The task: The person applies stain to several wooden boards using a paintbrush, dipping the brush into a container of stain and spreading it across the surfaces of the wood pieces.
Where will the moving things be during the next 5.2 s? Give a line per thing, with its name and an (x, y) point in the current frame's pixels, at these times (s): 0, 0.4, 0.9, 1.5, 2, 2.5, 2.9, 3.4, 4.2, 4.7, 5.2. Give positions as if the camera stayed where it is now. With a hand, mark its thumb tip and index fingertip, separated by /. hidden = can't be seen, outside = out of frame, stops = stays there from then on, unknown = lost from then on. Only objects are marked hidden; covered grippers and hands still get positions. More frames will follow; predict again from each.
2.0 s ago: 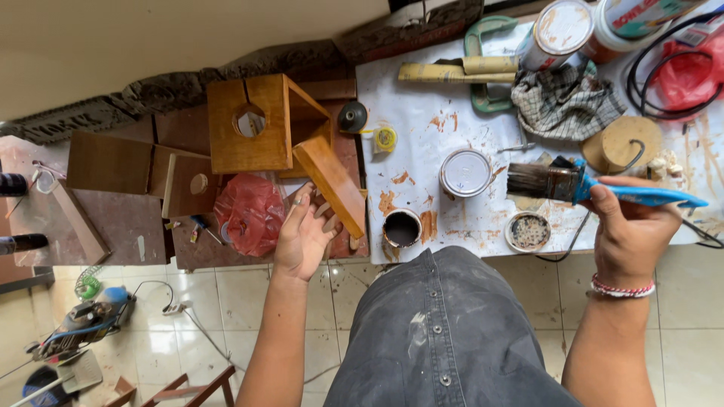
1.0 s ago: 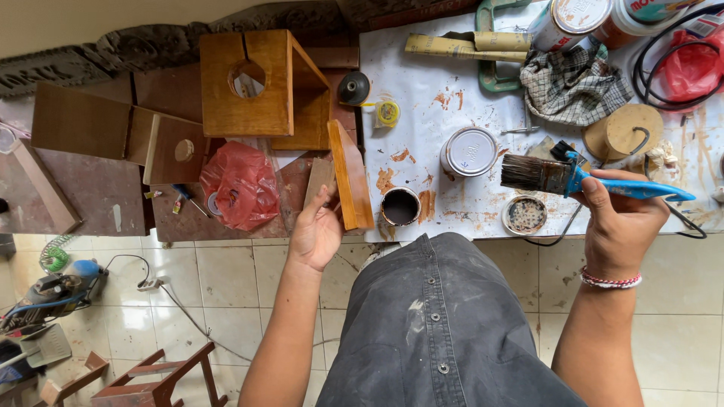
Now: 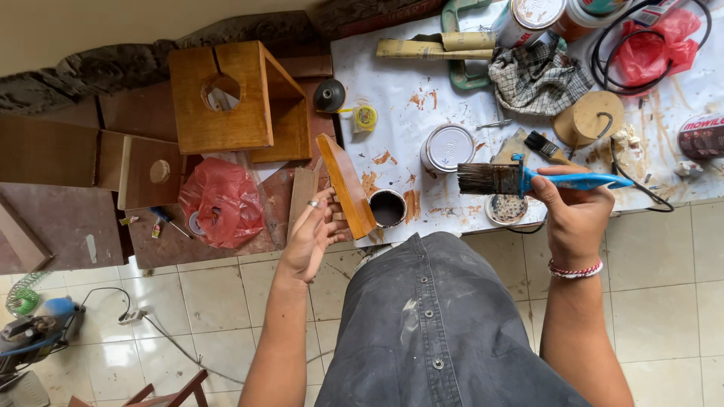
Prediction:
stained square wooden board: (346, 188) (343, 198) (344, 207) (337, 208) (343, 203) (380, 199) (424, 179) (435, 174) stops
blue-handled paintbrush: (534, 180) (514, 182) (479, 174) (481, 176) (488, 179) (547, 181) (596, 190) (588, 177) (547, 124) (542, 123) (555, 126)
left hand: (323, 202)/(337, 188) (325, 201)/(342, 197) (328, 216)/(344, 220) (322, 210)/(331, 222) (330, 212)/(335, 220) (365, 205)/(369, 213) (405, 184)/(409, 193) (419, 179)/(420, 190) stops
right hand: (536, 177)/(542, 175) (515, 179)/(522, 175) (479, 172)/(485, 165) (480, 174)/(487, 169) (487, 178)/(493, 173) (545, 177)/(553, 175) (600, 187)/(605, 186) (589, 171)/(594, 172) (549, 107)/(548, 119) (548, 106)/(546, 121) (554, 112)/(552, 127)

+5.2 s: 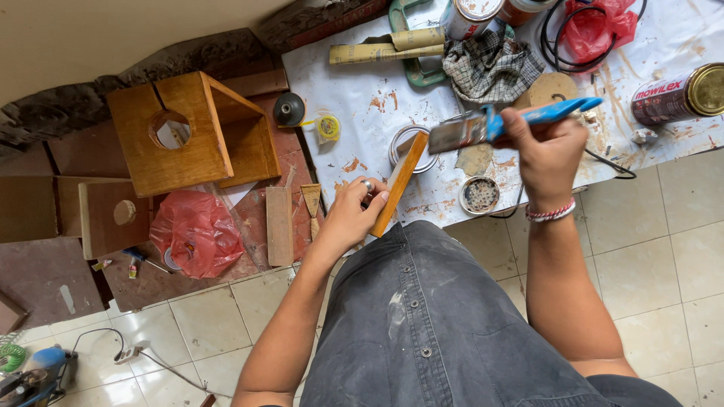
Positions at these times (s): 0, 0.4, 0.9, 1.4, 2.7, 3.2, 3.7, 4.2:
stained square wooden board: (398, 184) (398, 182) (398, 179) (399, 182) (397, 164) (411, 180) (404, 180) (398, 181)
blue-handled paintbrush: (505, 123) (516, 116) (508, 122) (527, 114) (556, 187) (556, 189) (553, 192) (537, 190)
left hand: (385, 192)/(388, 194) (381, 192)/(385, 199) (380, 190)/(384, 195) (385, 191)/(390, 193) (379, 172)/(384, 175) (384, 176)/(387, 177) (368, 175)/(374, 172) (355, 176)/(369, 171)
right hand: (502, 111)/(503, 124) (512, 106)/(513, 118) (499, 115)/(504, 119) (520, 106)/(531, 112) (567, 178)/(567, 185) (565, 182)/(564, 189) (564, 184)/(564, 191) (545, 182)/(544, 187)

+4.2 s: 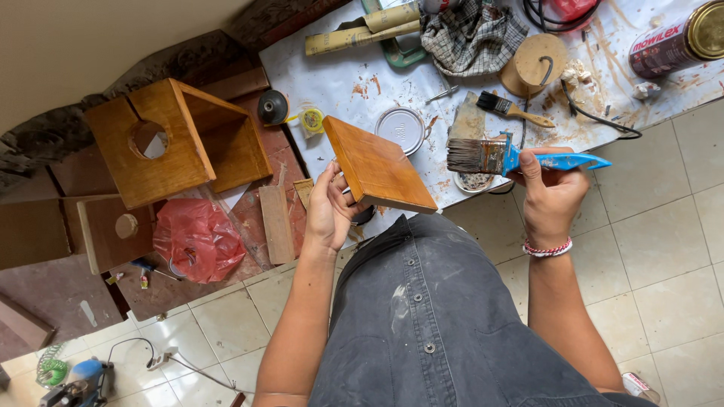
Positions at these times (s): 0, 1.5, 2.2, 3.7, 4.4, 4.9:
stained square wooden board: (378, 166) (372, 161) (305, 199) (219, 262) (215, 258) (216, 251)
blue-handled paintbrush: (519, 159) (520, 146) (511, 151) (375, 204) (391, 198) (394, 201)
left hand: (333, 166)/(348, 160) (350, 183)/(341, 151) (272, 224)/(266, 211) (193, 283)/(193, 268) (182, 279)/(185, 263) (182, 273)/(186, 257)
right hand: (525, 150)/(527, 156) (526, 136)/(526, 142) (516, 144)/(518, 149) (370, 200)/(377, 201) (392, 197)/(399, 196) (395, 196)/(400, 196)

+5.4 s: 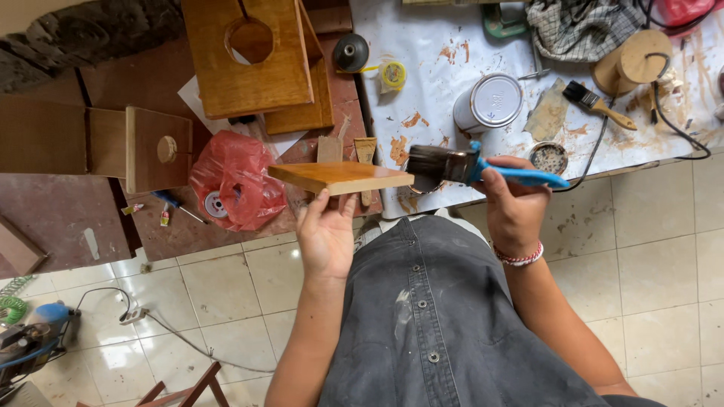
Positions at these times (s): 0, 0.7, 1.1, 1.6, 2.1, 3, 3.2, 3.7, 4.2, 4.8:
stained square wooden board: (339, 177) (392, 156) (394, 149) (397, 145) (396, 147) (370, 146) (381, 148) (378, 147) (375, 148) (370, 145)
blue-handled paintbrush: (481, 168) (503, 176) (539, 160) (538, 164) (519, 173) (545, 157) (561, 185) (565, 190) (561, 203) (535, 187)
left hand: (322, 189)/(320, 183) (387, 169)/(373, 161) (390, 162)/(378, 153) (386, 161)/(372, 150) (383, 162)/(374, 153) (371, 175)/(347, 160) (377, 172)/(355, 158) (382, 170)/(367, 162) (385, 170)/(357, 153) (371, 180)/(334, 160)
right hand: (488, 167)/(492, 161) (490, 181)/(501, 176) (528, 166)/(535, 164) (530, 169)/(534, 166) (508, 176)/(515, 176) (533, 164)/(538, 162) (548, 186)/(555, 186) (547, 199)/(561, 187) (545, 211)/(554, 201) (524, 189)/(530, 190)

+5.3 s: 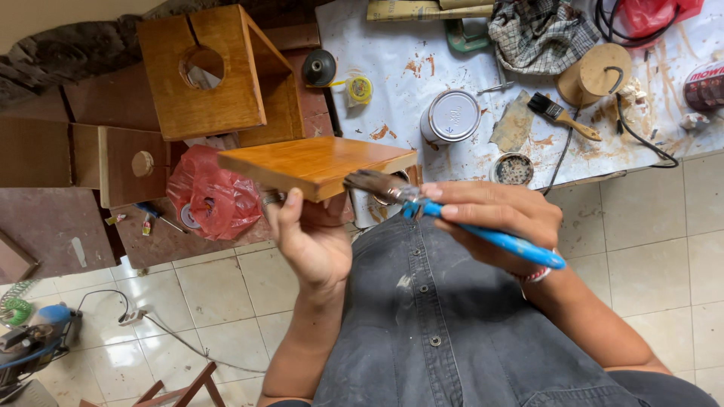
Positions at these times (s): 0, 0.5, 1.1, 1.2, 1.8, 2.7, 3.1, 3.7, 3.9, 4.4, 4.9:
stained square wooden board: (318, 165) (314, 164) (301, 165) (303, 164) (304, 163) (267, 169) (295, 157) (293, 164) stops
blue-handled paintbrush: (441, 213) (451, 214) (459, 212) (453, 211) (446, 215) (446, 163) (492, 156) (487, 157) (500, 129) (490, 165) (520, 213)
left hand: (298, 199)/(273, 174) (285, 195)/(263, 161) (272, 200)/(249, 162) (271, 199)/(252, 162) (258, 193)/(246, 166) (231, 207)/(219, 178) (247, 205)/(239, 175) (241, 219)/(233, 180) (247, 218)/(240, 181) (270, 239)/(231, 194) (316, 263)/(259, 206)
right hand: (436, 214)/(438, 219) (446, 227)/(457, 213) (453, 223)/(462, 210) (448, 223)/(456, 210) (429, 221)/(435, 221) (445, 170)/(441, 172) (498, 147)/(503, 145) (492, 142)/(493, 145) (498, 119)/(504, 126) (483, 157)/(498, 155) (521, 207)/(534, 200)

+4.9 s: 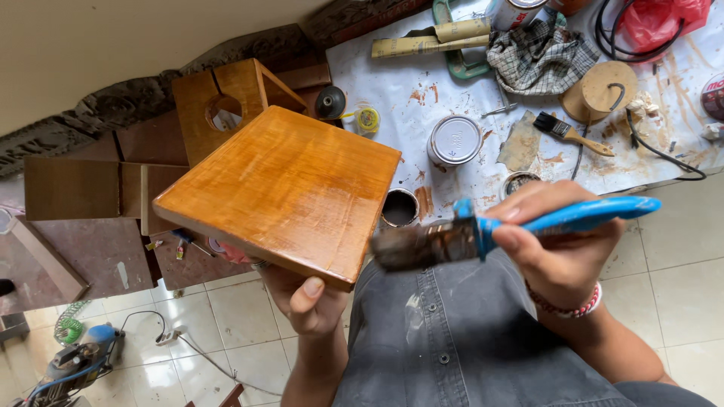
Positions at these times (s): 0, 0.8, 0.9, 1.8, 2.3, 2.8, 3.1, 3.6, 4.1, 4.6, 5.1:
stained square wooden board: (288, 192) (287, 191) (289, 194) (333, 232) (396, 209) (400, 215) (397, 217) (385, 214) (370, 196) (323, 177) (311, 176)
blue-handled paintbrush: (498, 232) (495, 240) (475, 225) (563, 129) (445, 274) (462, 292) (504, 78) (464, 181) (490, 137) (527, 183) (471, 188)
left hand: (313, 282)/(263, 231) (342, 290)/(276, 241) (346, 301)/(272, 253) (320, 336)/(288, 261) (330, 301)/(352, 225) (321, 295)/(346, 220) (316, 285)/(344, 215) (304, 276)/(335, 213) (304, 254)/(328, 201) (318, 209)/(299, 184) (317, 196)/(302, 179)
right hand: (497, 226)/(512, 219) (503, 231)/(517, 219) (481, 217)/(493, 207) (560, 120)/(574, 121) (432, 293)/(446, 260) (459, 312)/(451, 277) (492, 87)/(508, 80) (452, 204)/(462, 175) (488, 145)/(495, 136) (537, 190)/(560, 172) (470, 203)/(484, 185)

